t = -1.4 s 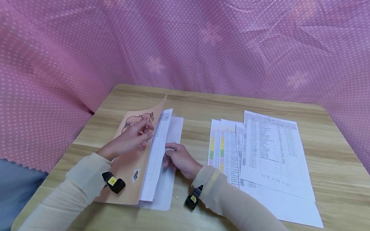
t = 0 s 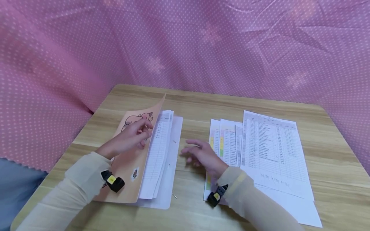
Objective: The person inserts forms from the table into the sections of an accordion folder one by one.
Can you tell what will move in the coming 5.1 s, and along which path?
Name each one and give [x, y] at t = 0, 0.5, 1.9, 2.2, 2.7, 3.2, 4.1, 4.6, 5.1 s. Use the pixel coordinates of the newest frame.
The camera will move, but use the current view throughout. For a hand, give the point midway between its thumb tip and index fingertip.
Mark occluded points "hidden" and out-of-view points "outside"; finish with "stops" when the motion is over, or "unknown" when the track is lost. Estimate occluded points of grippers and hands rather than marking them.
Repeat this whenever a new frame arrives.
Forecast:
gray table form with handwriting: [273, 153] [273, 153] [272, 153] [272, 153] [273, 152] [268, 150] [254, 139] [239, 148] [228, 157]
right hand: [184, 145] [226, 136] [295, 150] [296, 154] [297, 156] [297, 148] [280, 139] [264, 145] [252, 149]

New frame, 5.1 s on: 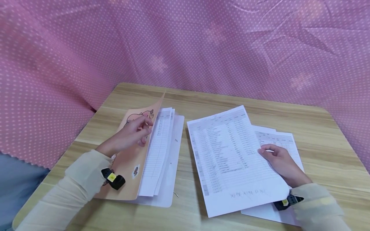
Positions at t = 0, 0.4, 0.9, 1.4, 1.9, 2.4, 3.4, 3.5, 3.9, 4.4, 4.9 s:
gray table form with handwriting: [231, 158] [223, 162] [215, 163] [208, 160] [201, 157] [194, 152] [184, 151] [184, 151] [182, 153] [182, 149] [179, 151]
right hand: [255, 150] [246, 151] [237, 149] [230, 147] [222, 144] [217, 142] [209, 145] [208, 145] [206, 145] [207, 145] [200, 148]

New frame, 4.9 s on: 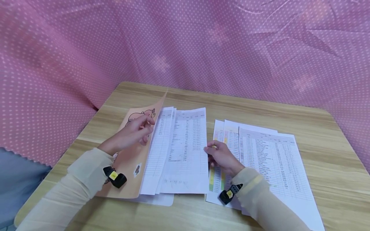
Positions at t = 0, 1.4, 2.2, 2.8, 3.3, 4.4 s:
gray table form with handwriting: [180, 151] [172, 153] [170, 152] [167, 152] hidden hidden
right hand: [202, 148] [176, 148] [171, 146] [166, 147] [163, 146] [194, 147]

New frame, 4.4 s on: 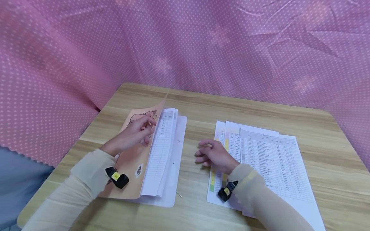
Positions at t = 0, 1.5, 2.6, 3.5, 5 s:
gray table form: [276, 173] [276, 174] [276, 174] [269, 163] [234, 167]
right hand: [196, 147] [280, 156] [298, 165] [293, 153] [253, 153]

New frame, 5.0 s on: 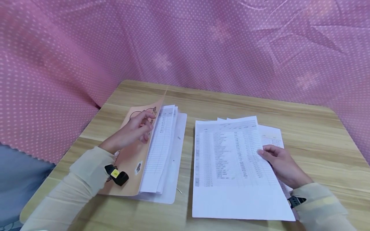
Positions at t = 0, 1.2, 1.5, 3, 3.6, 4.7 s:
gray table form: [234, 165] [210, 170] [205, 168] [192, 150] [188, 151] [180, 152]
right hand: [254, 151] [228, 151] [223, 149] [215, 138] [210, 139] [199, 139]

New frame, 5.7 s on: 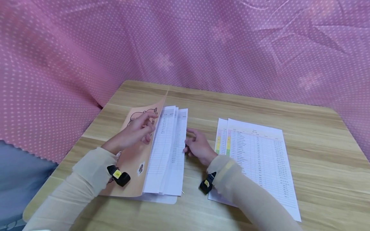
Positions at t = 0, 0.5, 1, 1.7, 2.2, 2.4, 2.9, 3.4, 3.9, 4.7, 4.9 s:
right hand: [183, 134] [176, 135] [174, 136] [227, 142] [272, 153] [283, 159] [285, 168] [283, 168] [282, 166] stops

